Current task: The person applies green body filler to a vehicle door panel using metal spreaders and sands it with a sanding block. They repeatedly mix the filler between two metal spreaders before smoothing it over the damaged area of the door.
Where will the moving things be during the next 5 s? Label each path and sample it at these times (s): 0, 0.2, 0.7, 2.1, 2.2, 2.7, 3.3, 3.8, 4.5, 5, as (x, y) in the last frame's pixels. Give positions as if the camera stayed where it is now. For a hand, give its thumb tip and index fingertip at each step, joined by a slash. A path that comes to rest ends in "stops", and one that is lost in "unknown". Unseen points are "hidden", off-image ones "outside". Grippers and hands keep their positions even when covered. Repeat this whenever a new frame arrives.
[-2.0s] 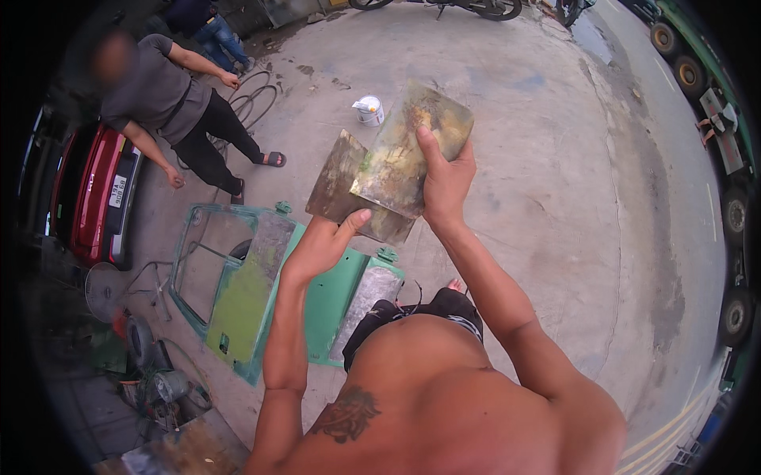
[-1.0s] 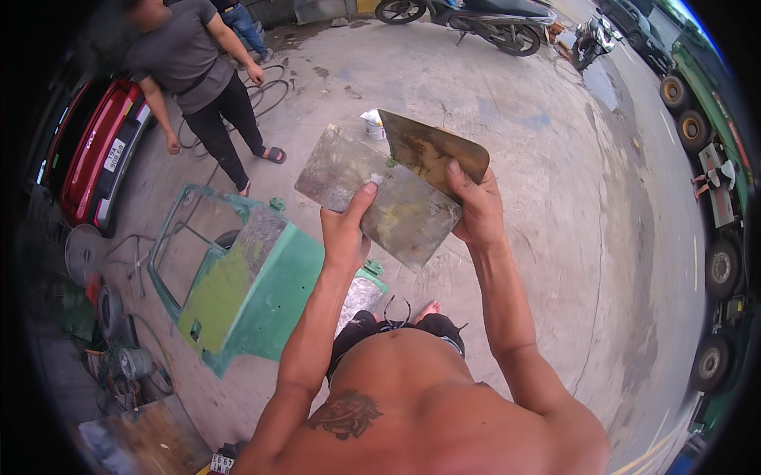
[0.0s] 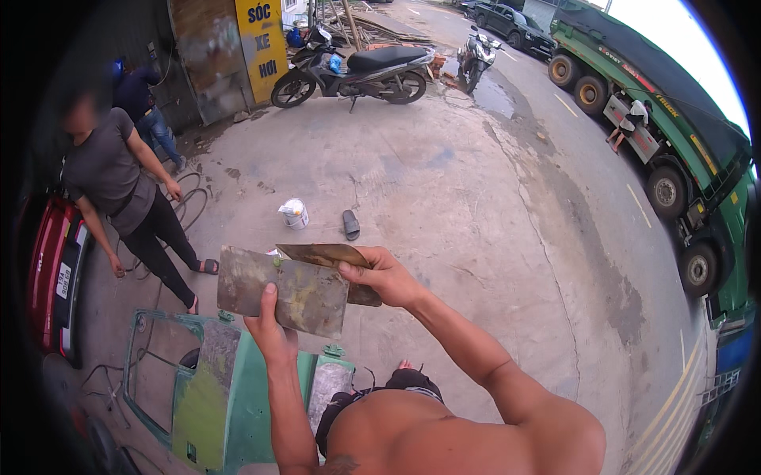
grey rectangular metal spreader: (283, 292) (300, 306) (257, 308) (278, 280) (282, 281) (311, 264) (363, 243) (406, 245) (257, 254) (311, 274)
yellow-stained metal spreader with rounded corners: (333, 261) (335, 233) (313, 276) (338, 258) (339, 258) (366, 216) (434, 240) (401, 204) (325, 260) (346, 206)
left hand: (269, 288)/(263, 271) (284, 302)/(269, 277) (239, 300)/(240, 280) (293, 291)/(290, 272) (296, 292)/(293, 272) (282, 256)/(283, 242) (365, 255)/(363, 248) (378, 225)/(386, 216) (261, 263)/(260, 253) (313, 277)/(312, 284)
right hand: (340, 268)/(318, 256) (358, 236)/(326, 215) (316, 266)/(301, 253) (337, 242)/(340, 235) (339, 243)/(342, 234) (381, 220)/(360, 213) (441, 232)/(440, 226) (418, 222)/(398, 218) (331, 244)/(331, 238) (348, 188)/(350, 169)

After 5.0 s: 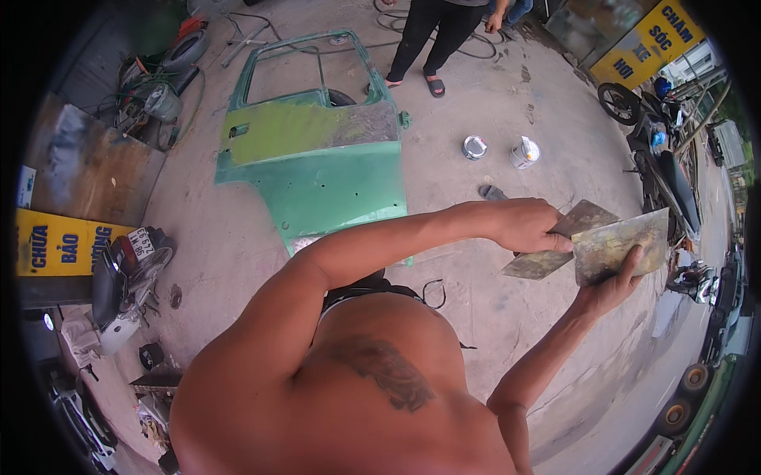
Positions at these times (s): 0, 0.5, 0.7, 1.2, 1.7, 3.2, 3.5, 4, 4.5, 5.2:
grey rectangular metal spreader: (564, 235) (507, 153) (516, 162) (530, 220) (523, 306) (350, 170) (343, 171) stops
yellow-stained metal spreader with rounded corners: (621, 247) (527, 256) (560, 221) (541, 276) (535, 326) (354, 159) (348, 162) (340, 161) stops
left hand: (567, 242)/(547, 235) (511, 146)/(513, 145) (519, 178)/(516, 175) (525, 223)/(532, 240) (399, 250)/(390, 254) (354, 192)/(350, 194) (347, 191)/(344, 194) (328, 193)/(329, 200) stops
right hand: (643, 250)/(647, 240) (565, 250)/(558, 237) (562, 235)/(574, 223) (565, 283)/(555, 268) (547, 324)/(543, 323) (367, 107)/(367, 107) (341, 116)/(340, 115) (341, 111)/(342, 111) (356, 117)/(356, 116) (357, 117)/(355, 117)

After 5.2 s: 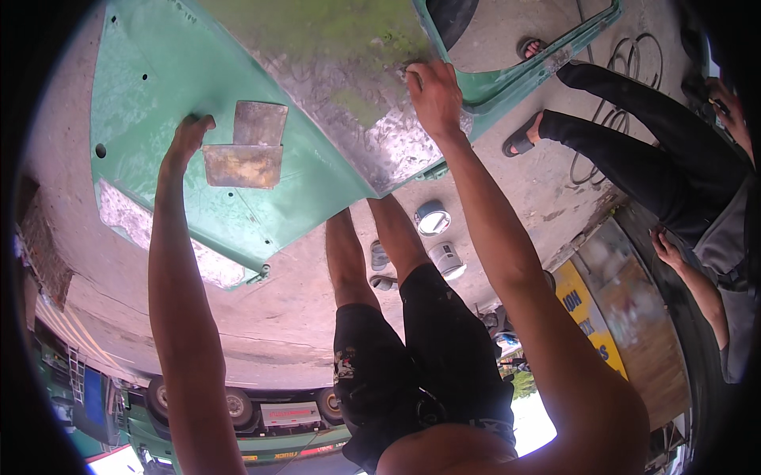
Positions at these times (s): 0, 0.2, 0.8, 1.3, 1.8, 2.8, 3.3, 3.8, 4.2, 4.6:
yellow-stained metal spreader with rounded corners: (243, 166) (243, 166) (243, 166) (243, 166) (243, 166) (243, 166) (274, 175) (273, 171) (256, 173) (241, 191)
left hand: (210, 122)/(205, 128) (210, 121)/(205, 127) (210, 120)/(206, 125) (208, 122)/(204, 127) (210, 122)/(205, 127) (233, 135)/(221, 119) (256, 161)/(241, 142) (235, 159)/(236, 125) (222, 164)/(226, 129) (221, 174)/(205, 151)
right hand: (413, 75)/(413, 70) (418, 85)/(412, 72) (429, 98)/(415, 74) (424, 102)/(412, 73) (431, 114)/(416, 78) (449, 250)/(451, 233) (431, 333)/(423, 330) (376, 310)/(370, 304) (408, 223)/(407, 216) (411, 215)/(408, 205)

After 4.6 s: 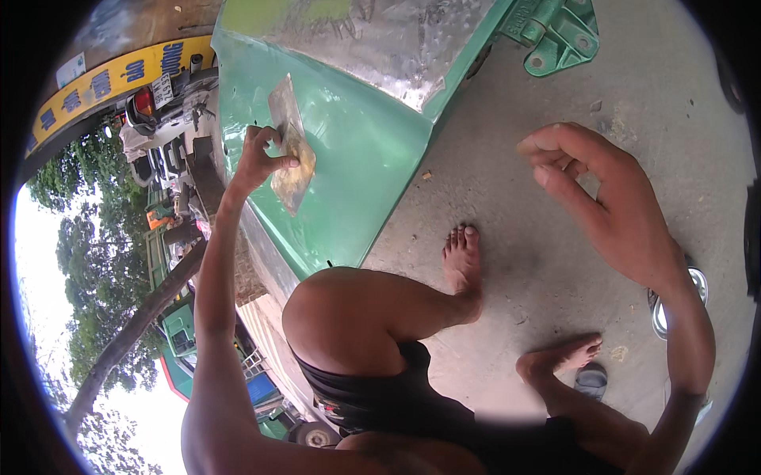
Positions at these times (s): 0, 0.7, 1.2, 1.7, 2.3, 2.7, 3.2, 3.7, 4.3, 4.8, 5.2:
grey rectangular metal spreader: (285, 113) (285, 113) (285, 113) (285, 113) (285, 113) (285, 113) (285, 113) (285, 113) (285, 113) (285, 113) (304, 127)
yellow-stained metal spreader with rounded corners: (294, 170) hidden (661, 413) (681, 411) (702, 332) (693, 341) (688, 344) (676, 372) hidden hidden hidden
round silver can lid: (680, 304) (680, 304) (676, 282) (704, 297) (706, 226) (711, 226) (717, 237) (718, 234) (687, 310) (680, 317) (680, 317)
small white hardener tube: (694, 313) (694, 313) (694, 313) (715, 298) (719, 220) (720, 225) (709, 250) (708, 252) (678, 317) (673, 335) (673, 335)

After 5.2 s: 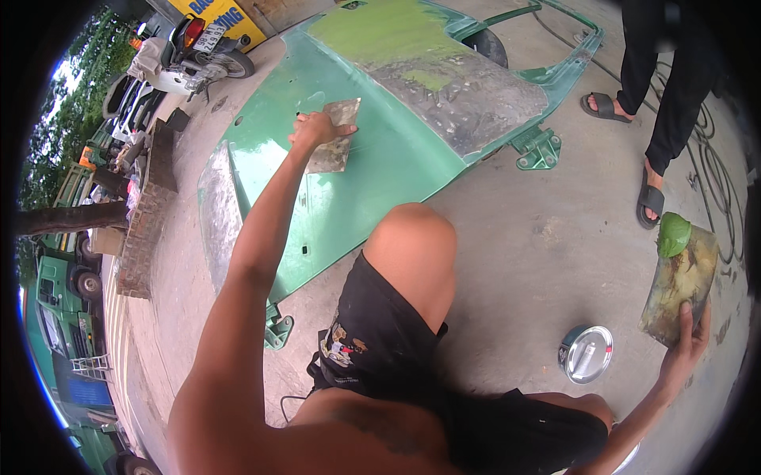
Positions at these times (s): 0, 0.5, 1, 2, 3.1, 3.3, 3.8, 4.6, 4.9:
grey rectangular metal spreader: (333, 137) (405, 76) (712, 200) (664, 181) (646, 243) (647, 260) (624, 271) (582, 187) (598, 210)
yellow-stained metal spreader with rounded corners: (680, 285) (690, 264) hidden (715, 258) (710, 292) (688, 282) (636, 321) (607, 236) (606, 271)
small white hardener tube: (586, 357) (586, 357) (586, 357) (586, 357) (586, 357) (586, 357) (586, 363) (624, 233) (626, 246)
left hand: (354, 132)/(317, 123) (407, 60)/(407, 62) (712, 140)/(716, 163) (632, 118)/(671, 146) (637, 186)/(652, 200) (637, 212)/(651, 226) (623, 234)/(629, 255) (574, 155)/(580, 166) (597, 182)/(593, 193)
right hand: (693, 310)/(698, 293) (696, 280)/(702, 256) unknown

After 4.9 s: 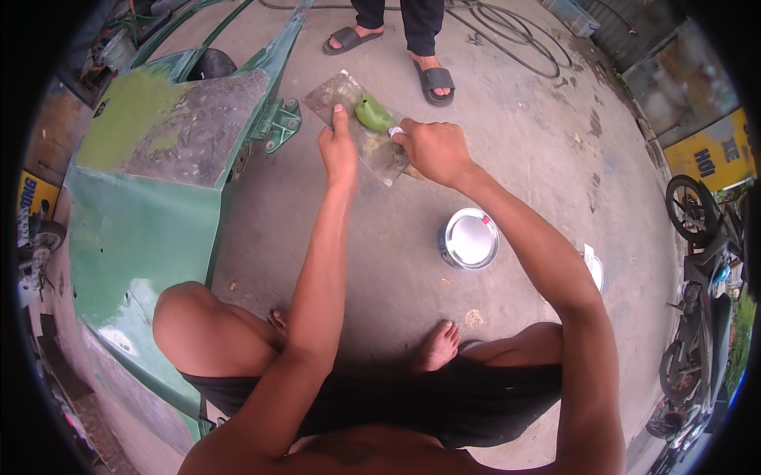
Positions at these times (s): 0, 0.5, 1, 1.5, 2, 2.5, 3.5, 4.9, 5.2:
grey rectangular metal spreader: (359, 127) (369, 141) (366, 116) (377, 98) (311, 74) (424, 113) (319, 99) (389, 97) (322, 73)
yellow-stained metal spreader with rounded corners: (409, 166) (413, 188) (424, 107) (430, 63) (438, 101) (530, 26) (371, 99) (513, 30) (459, 23)
small white hardener tube: (398, 134) (407, 155) (471, 220) stops
left hand: (338, 106)/(348, 117) (348, 120)/(355, 125) (325, 109)/(346, 101) (337, 89)/(355, 81) (290, 72)/(319, 52) (428, 107)/(429, 105) (271, 105)/(294, 87) (316, 61)/(342, 47) (271, 76)/(289, 63)
right hand: (399, 139)/(409, 137) (408, 161)/(409, 154) (456, 184)/(454, 167) (470, 68)/(429, 71) (451, 79)/(440, 77) (550, 15)/(531, 11) (399, 105)/(388, 84) (555, 17)/(545, 9) (453, 60)/(463, 48)

